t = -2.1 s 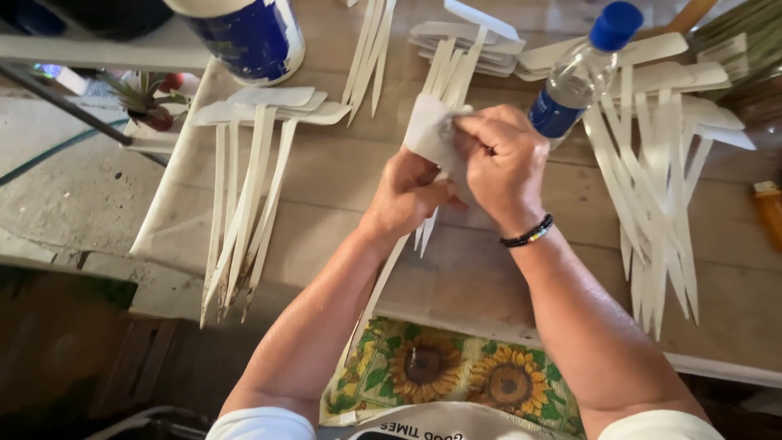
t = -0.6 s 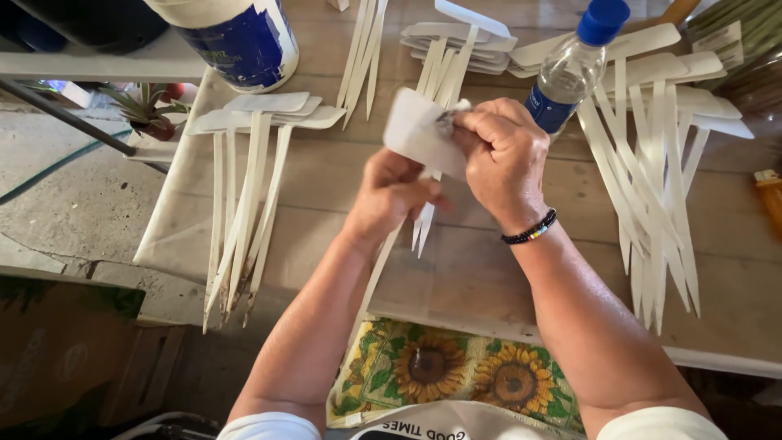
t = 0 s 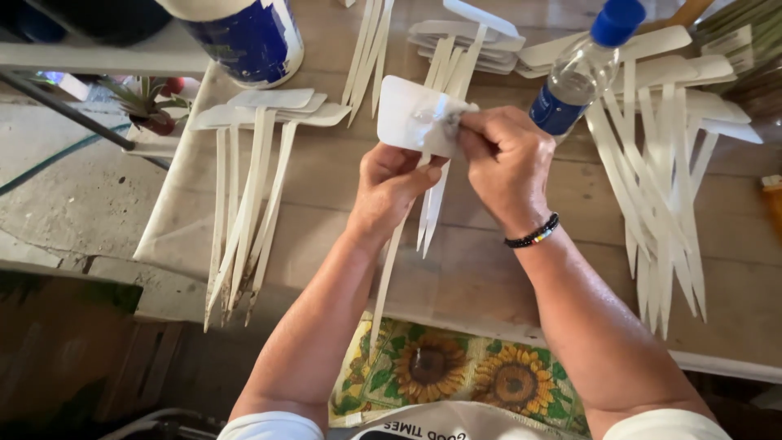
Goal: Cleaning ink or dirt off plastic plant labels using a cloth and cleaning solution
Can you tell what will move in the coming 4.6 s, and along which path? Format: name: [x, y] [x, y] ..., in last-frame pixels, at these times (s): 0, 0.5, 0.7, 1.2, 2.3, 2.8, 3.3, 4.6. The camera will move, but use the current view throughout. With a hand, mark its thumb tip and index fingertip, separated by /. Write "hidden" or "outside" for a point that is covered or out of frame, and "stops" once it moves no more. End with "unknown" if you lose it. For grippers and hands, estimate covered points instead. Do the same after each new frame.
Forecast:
small stained white cloth: [452, 117] [448, 130] [443, 135] [459, 116] [458, 117] [453, 123] [508, 92] [452, 133]
white plastic T-shaped plant label: [420, 120] [425, 120] [425, 123] [451, 150] [444, 148] [446, 149] [403, 110] [436, 114]
left hand: [444, 173]/[440, 135] [445, 175]/[439, 143] [441, 187]/[438, 159] [461, 209]/[459, 202] [461, 205]/[459, 198] [457, 204]/[459, 197] [426, 169]/[410, 127] [460, 184]/[453, 160]
right hand: [462, 124]/[460, 123] [456, 133]/[453, 133] [451, 136]/[449, 134] [468, 128]/[458, 123] [465, 127]/[458, 124] [468, 132]/[454, 133] [513, 102]/[513, 99] [459, 136]/[456, 134]

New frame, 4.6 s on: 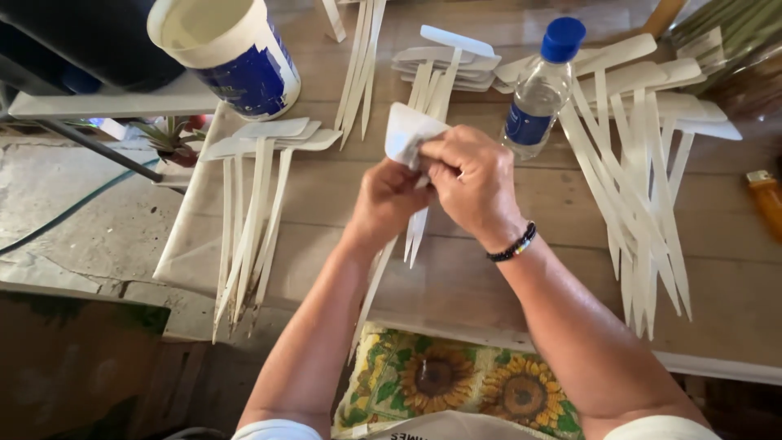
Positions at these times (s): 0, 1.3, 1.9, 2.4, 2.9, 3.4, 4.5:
small stained white cloth: [415, 152] [464, 110] [458, 113] [453, 116] [459, 114] [446, 121] [432, 129]
white plastic T-shaped plant label: [409, 134] [379, 116] [456, 46] stops
white plastic T-shaped plant label: [270, 128] [270, 128] [270, 128] [268, 131] [272, 83] [437, 125] [433, 159]
left hand: [437, 197]/[428, 176] [394, 153]/[385, 144] [418, 81]/[395, 52] [265, 169]/[257, 173] [289, 143]/[284, 134] [426, 213]/[431, 134] [453, 208]/[446, 230]
right hand: [423, 154]/[419, 153] [466, 113]/[469, 114] [459, 123]/[463, 123] [452, 124]/[457, 120] [456, 122]/[462, 114] [450, 130]/[447, 122] [438, 138]/[430, 141]

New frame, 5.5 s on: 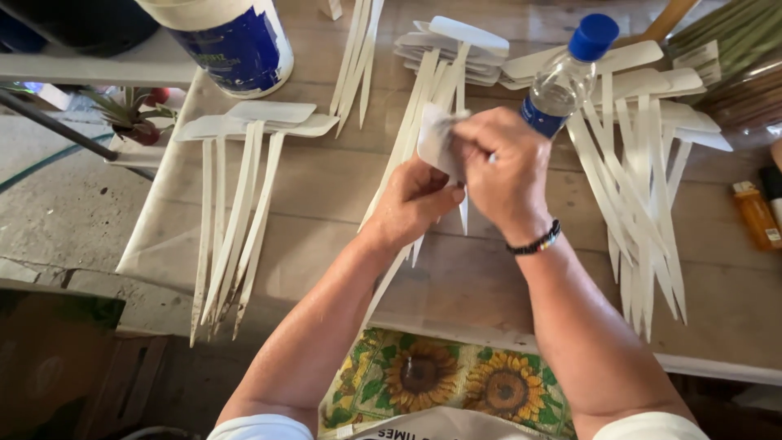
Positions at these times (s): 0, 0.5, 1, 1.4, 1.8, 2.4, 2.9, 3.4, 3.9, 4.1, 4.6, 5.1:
small stained white cloth: [450, 125] [461, 120] [501, 98] [436, 135] [438, 135] [453, 123] [443, 165] [432, 258] [490, 271] [412, 381] [421, 374] [526, 288]
white plastic T-shaped plant label: [437, 143] [458, 156] [424, 118] [424, 117] [431, 125] [442, 138] [442, 256] hidden hidden hidden hidden hidden
left hand: [459, 193]/[452, 195] [471, 207]/[457, 209] [436, 175]/[431, 146] [429, 185]/[434, 156] [448, 191]/[444, 190] [451, 204]/[444, 150] [324, 142]/[420, 150] [367, 345]/[441, 145] unknown
right hand: [459, 131]/[450, 135] [471, 124]/[465, 127] [507, 107]/[504, 104] [446, 139]/[441, 135] [451, 136]/[441, 139] [459, 129]/[456, 129] [453, 176]/[440, 179] [452, 262]/[437, 262] [483, 309]/[473, 305] [475, 384]/[471, 384] [474, 379]/[477, 382] [526, 302]/[545, 305]

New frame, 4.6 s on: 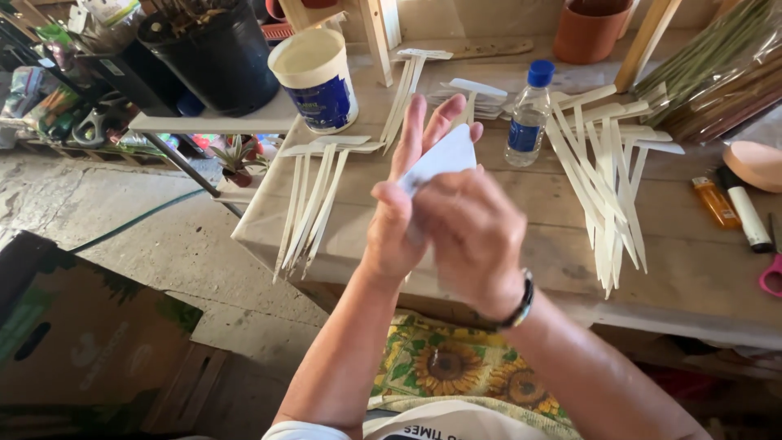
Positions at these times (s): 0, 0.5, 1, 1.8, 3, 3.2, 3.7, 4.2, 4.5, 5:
small stained white cloth: [412, 185] [468, 165] [498, 165] [456, 190] [427, 200] [460, 170] [582, 159] [457, 199] [460, 191] [469, 177]
white plastic T-shaped plant label: [440, 161] [432, 187] [447, 174] [443, 177] [454, 179] [450, 203] [439, 185] [444, 204] stops
left hand: [375, 193]/[415, 96] [368, 182]/[421, 106] [468, 254]/[459, 178] [475, 215]/[467, 229] [481, 218]/[484, 208] [481, 224]/[485, 210] [461, 228]/[460, 176] [475, 229]/[482, 215] stops
right hand: [437, 191]/[437, 188] [471, 176]/[477, 171] [496, 174]/[505, 161] [447, 206]/[428, 215] [441, 188]/[429, 202] [470, 172]/[462, 179] [583, 171]/[586, 162] [465, 206]/[463, 202] [472, 197]/[462, 195] [476, 184]/[464, 192]

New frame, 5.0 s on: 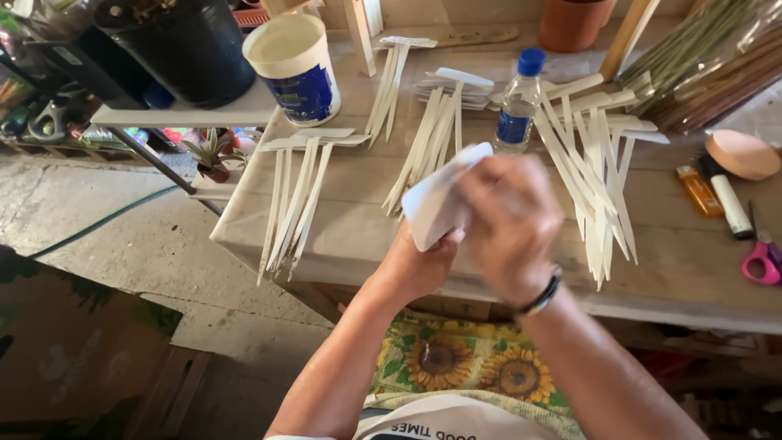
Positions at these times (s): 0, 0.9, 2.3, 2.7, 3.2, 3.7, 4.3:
small stained white cloth: [466, 169] [453, 205] [462, 112] stops
white plastic T-shaped plant label: [436, 202] [447, 188] [378, 117] [437, 64] [460, 70] stops
white plastic T-shaped plant label: [323, 133] [323, 133] [323, 133] [323, 133] [323, 133] [324, 125] [331, 84]
left hand: [469, 227]/[476, 201] [463, 235]/[472, 227] [402, 144]/[398, 125] [436, 76]/[423, 72] [358, 114]/[365, 108] [305, 160]/[302, 165] [329, 140]/[326, 127]
right hand: [473, 176]/[460, 184] [458, 212]/[445, 216] [465, 127]/[465, 117] [471, 119]/[468, 115] stops

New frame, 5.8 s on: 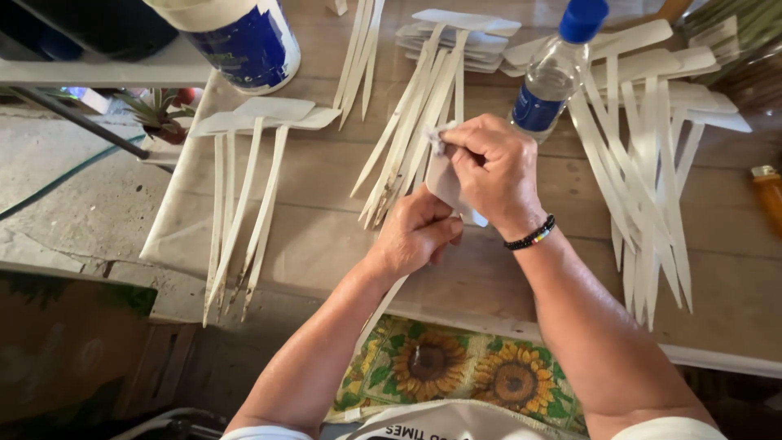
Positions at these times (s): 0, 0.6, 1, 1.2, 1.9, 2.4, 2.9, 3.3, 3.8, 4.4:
small stained white cloth: [440, 138] [433, 160] [415, 171] [437, 139] [412, 178] [430, 151] [417, 157] [411, 168] stops
white plastic T-shaped plant label: [445, 181] [419, 156] [417, 148] [424, 163] [411, 148] [403, 151] [395, 146] [413, 144] [407, 144] [417, 143]
left hand: [463, 222]/[461, 238] [449, 197]/[453, 214] [445, 205]/[449, 221] [444, 207]/[447, 212] [440, 203]/[445, 212] [423, 202]/[426, 178] [420, 198]/[420, 176] [440, 218]/[440, 183] [435, 208]/[412, 216] [435, 214]/[433, 205]
right hand: [450, 140]/[442, 141] [444, 162]/[433, 164] [430, 172]/[420, 175] [450, 143]/[441, 148] [427, 171]/[413, 180] [440, 155]/[431, 158] [432, 157]/[421, 164] [422, 166]/[412, 164] [427, 164]/[413, 171] [423, 167]/[407, 175]

